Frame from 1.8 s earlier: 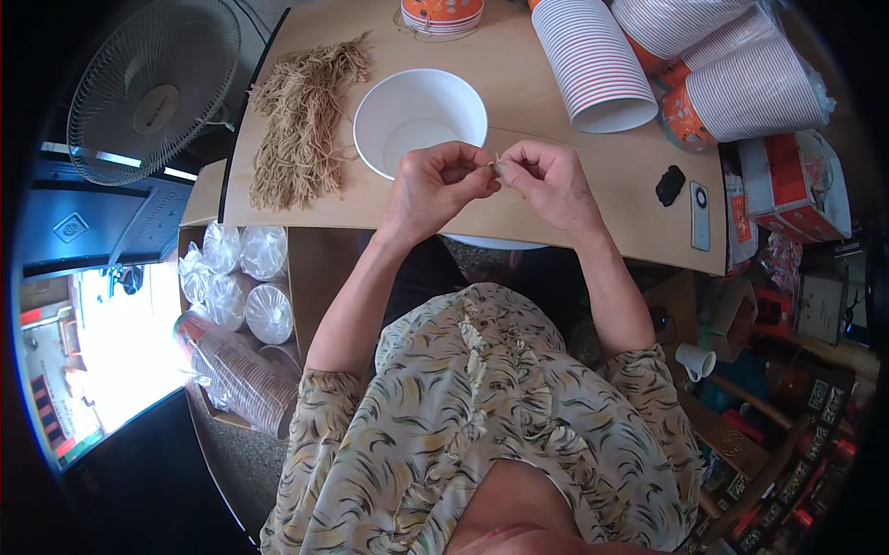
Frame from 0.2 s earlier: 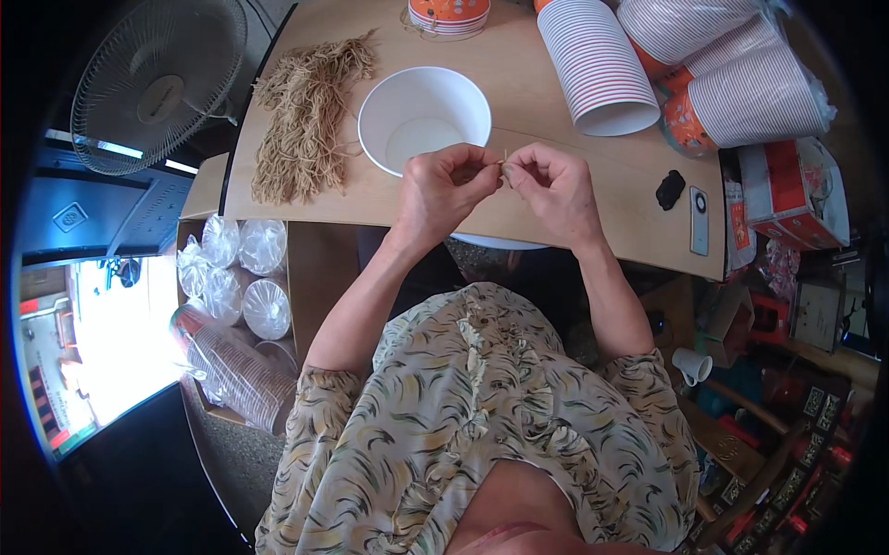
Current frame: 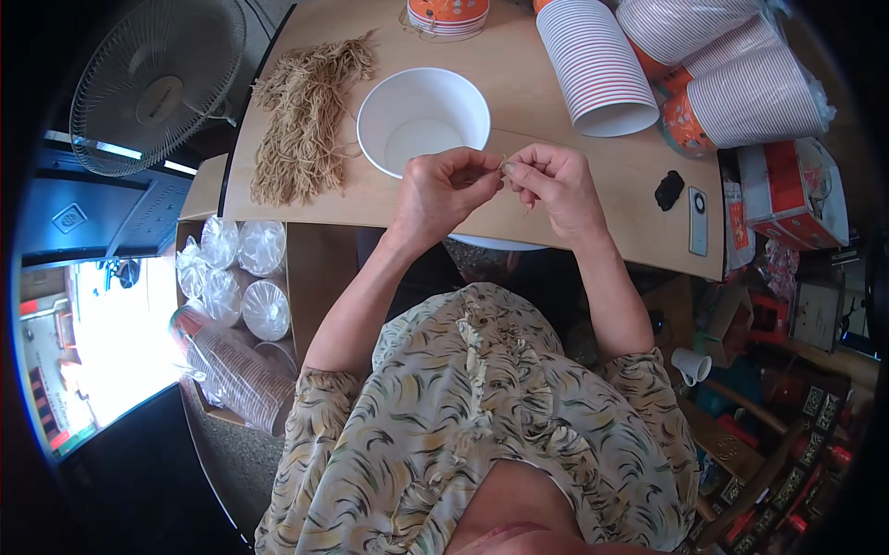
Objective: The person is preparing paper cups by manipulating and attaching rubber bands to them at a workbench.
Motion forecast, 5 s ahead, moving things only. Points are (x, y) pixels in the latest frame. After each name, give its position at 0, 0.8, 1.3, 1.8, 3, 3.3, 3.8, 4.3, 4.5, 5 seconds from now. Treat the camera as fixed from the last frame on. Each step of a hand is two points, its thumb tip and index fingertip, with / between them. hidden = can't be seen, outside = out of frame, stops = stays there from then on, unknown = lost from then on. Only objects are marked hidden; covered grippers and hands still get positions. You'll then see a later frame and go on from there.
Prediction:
left hand: (494, 177)/(493, 167) (489, 169)/(493, 169) (487, 175)/(484, 170) (484, 180)/(478, 178) (480, 175)/(492, 153) (479, 172)/(490, 149) (490, 174)/(494, 150) (493, 177)/(496, 151) (495, 181)/(497, 154) (502, 180)/(503, 155)
right hand: (508, 165)/(507, 170) (518, 151)/(508, 149) (500, 174)/(494, 167) (510, 173)/(505, 174) (518, 157)/(511, 163) (525, 159)/(515, 158) (512, 180)/(511, 164) (516, 177)/(513, 164) (516, 177)/(516, 163) (529, 163)/(524, 166)

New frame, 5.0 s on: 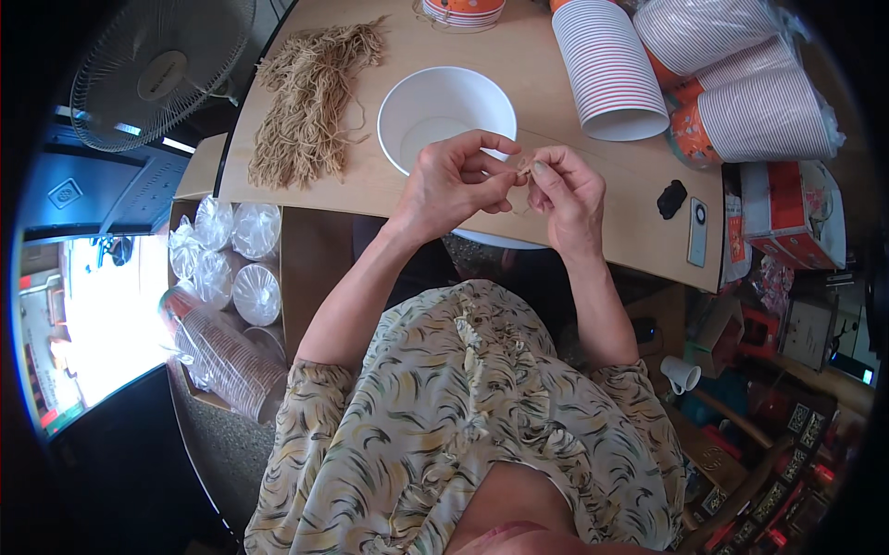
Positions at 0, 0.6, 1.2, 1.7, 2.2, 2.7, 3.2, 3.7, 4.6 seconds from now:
orange paper cup with white inside: (446, 115) (446, 115) (446, 115) (446, 115) (446, 115) (467, 121) (471, 129) (440, 105) (441, 112)
strand of tan twine: (525, 171) (525, 176) (524, 177) (528, 167) (542, 208) (562, 194) (560, 203) (531, 133) (526, 177)
left hand: (510, 177)/(511, 151) (505, 184)/(510, 154) (509, 185)/(512, 155) (509, 174)/(511, 148) (521, 201)/(522, 192) (488, 191)/(492, 183) (435, 184)/(445, 147) (502, 140)/(512, 120) (431, 227)/(427, 229)
right hand: (538, 162)/(532, 164) (545, 182)/(547, 165) (543, 179)/(546, 174) (570, 159)/(565, 145) (550, 206)/(542, 211) (640, 212)/(629, 204) (675, 215)/(666, 188) (563, 213)/(538, 145) (533, 204)/(530, 196)

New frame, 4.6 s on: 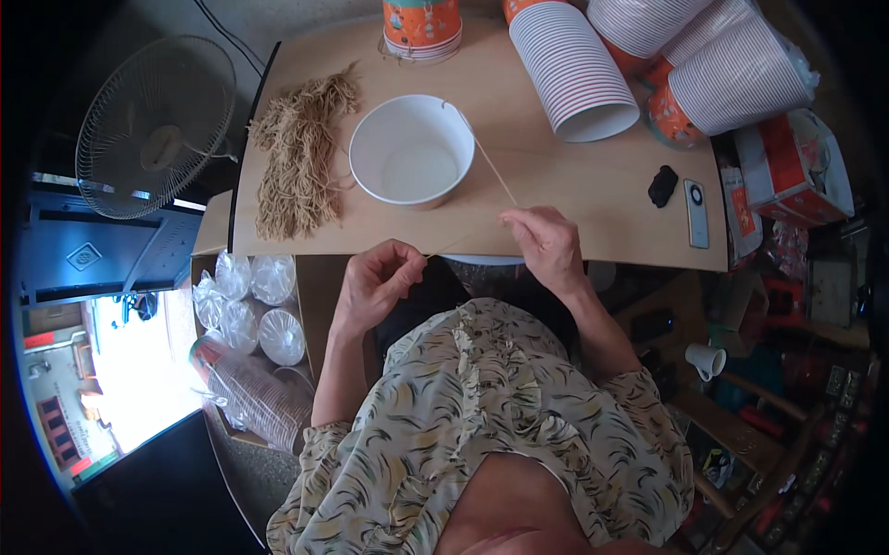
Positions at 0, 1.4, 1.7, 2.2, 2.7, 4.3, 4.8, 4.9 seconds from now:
orange paper cup with white inside: (411, 151) (411, 151) (411, 151) (411, 151) (388, 166) (418, 169) stops
strand of tan twine: (506, 198) (487, 213) (490, 213) (495, 164) (421, 147) (475, 145) (472, 193) (474, 192)
left hand: (419, 262)/(418, 264) (446, 246)/(445, 244) (446, 232)/(456, 257) (411, 232)/(409, 224) (367, 191)/(367, 180) (437, 230)/(445, 216) (435, 230)/(436, 223) (432, 228)/(433, 221)
right hand: (512, 225)/(508, 217) (479, 251)/(480, 248) (480, 250)/(479, 246) (507, 199)/(504, 196) (419, 183)/(422, 175) (459, 210)/(457, 198) (470, 207)/(477, 200) (475, 203)/(482, 197)

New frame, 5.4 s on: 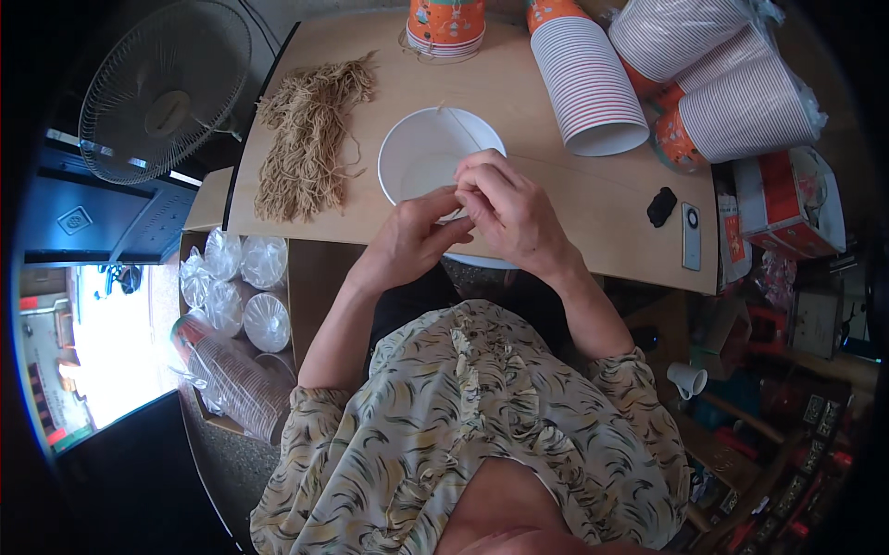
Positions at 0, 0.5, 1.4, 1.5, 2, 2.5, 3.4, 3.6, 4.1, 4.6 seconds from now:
orange paper cup with white inside: (438, 160) (447, 169) (468, 177) stops
strand of tan twine: (468, 155) (461, 183) (463, 193) (463, 194) (464, 197) (473, 200) (467, 193) (464, 195) stops
left hand: (468, 223)/(475, 209) (446, 200)/(466, 215) (442, 191)/(473, 207) (439, 192)/(472, 204) (444, 199)/(472, 207) (452, 213)/(472, 210) (452, 220)/(453, 213) (453, 217)/(450, 207) (450, 212)/(447, 196) (446, 213)/(444, 203)
right hand: (463, 193)/(471, 187) (473, 181)/(472, 171) (482, 198)/(484, 189) (482, 200)/(481, 189) (483, 205)/(482, 195) (485, 203)/(482, 200) (469, 198)/(467, 199) (467, 195)/(468, 199) (465, 198)/(467, 205) (469, 194)/(465, 197)

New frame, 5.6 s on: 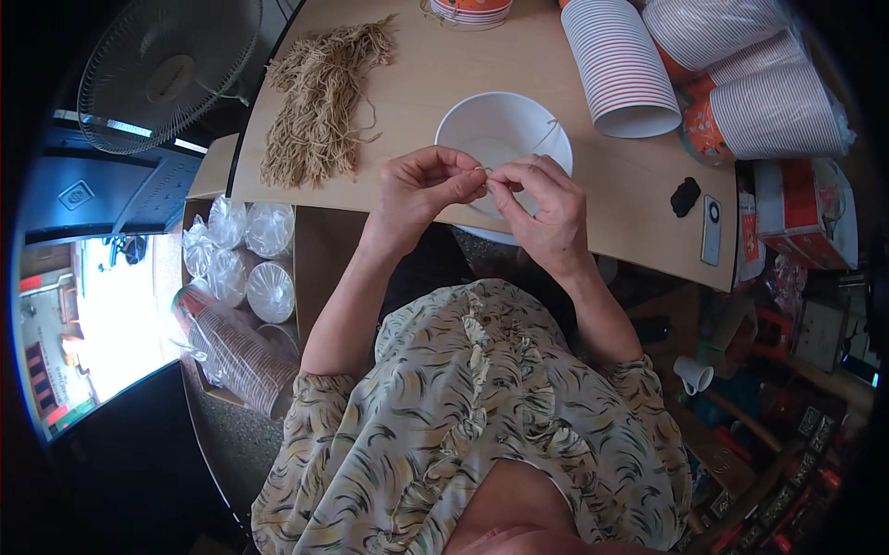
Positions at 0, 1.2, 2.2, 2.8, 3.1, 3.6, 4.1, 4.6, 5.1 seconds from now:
strand of tan twine: (488, 172) (494, 176) (495, 183) (493, 186) (485, 186) (487, 189) (491, 194) (494, 193) (499, 192)
left hand: (474, 175)/(476, 167) (484, 188)/(484, 177) (485, 191)/(488, 185) (480, 185)/(480, 178) (477, 186)/(474, 177) (479, 193)/(476, 185) (479, 197)/(479, 190) stops

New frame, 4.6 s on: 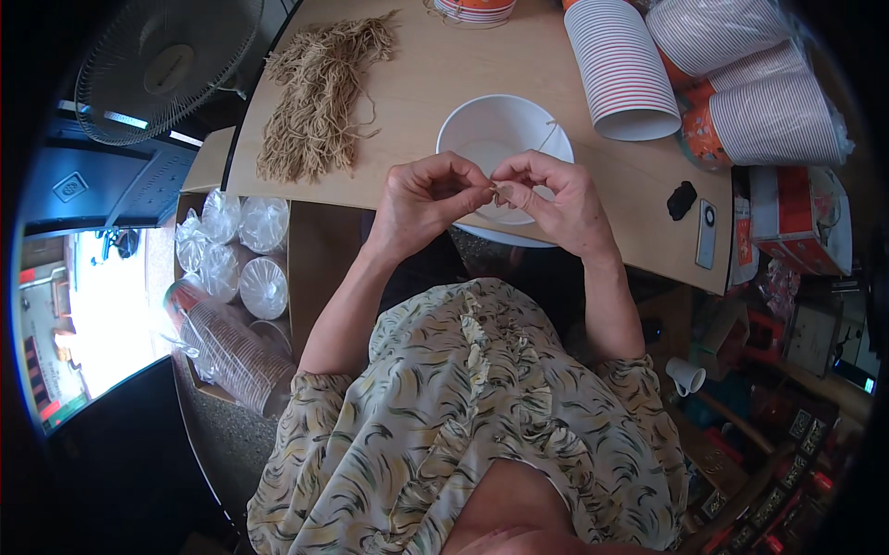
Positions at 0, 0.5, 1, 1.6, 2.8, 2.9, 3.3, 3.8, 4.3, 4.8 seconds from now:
strand of tan twine: (496, 191) (500, 190) (501, 187) (496, 187) (505, 179) (508, 175) (509, 179) (500, 171) (513, 172) (516, 175)
left hand: (484, 193)/(483, 186) (485, 194)/(483, 189) (487, 195)/(484, 189) (487, 195)/(483, 186) (478, 194)/(488, 148) (480, 192)/(489, 147) (486, 188)/(487, 144) (482, 177)/(481, 143) (500, 182)/(498, 165) (503, 184)/(495, 176)
right hand: (502, 189)/(500, 181) (512, 182)/(511, 178) (509, 181)/(511, 183) (504, 186)/(503, 185) (515, 170)/(513, 177) (515, 168)/(513, 174) (518, 170)/(516, 174) (520, 181)/(515, 168) (526, 173)/(522, 171) (518, 171)/(516, 175)

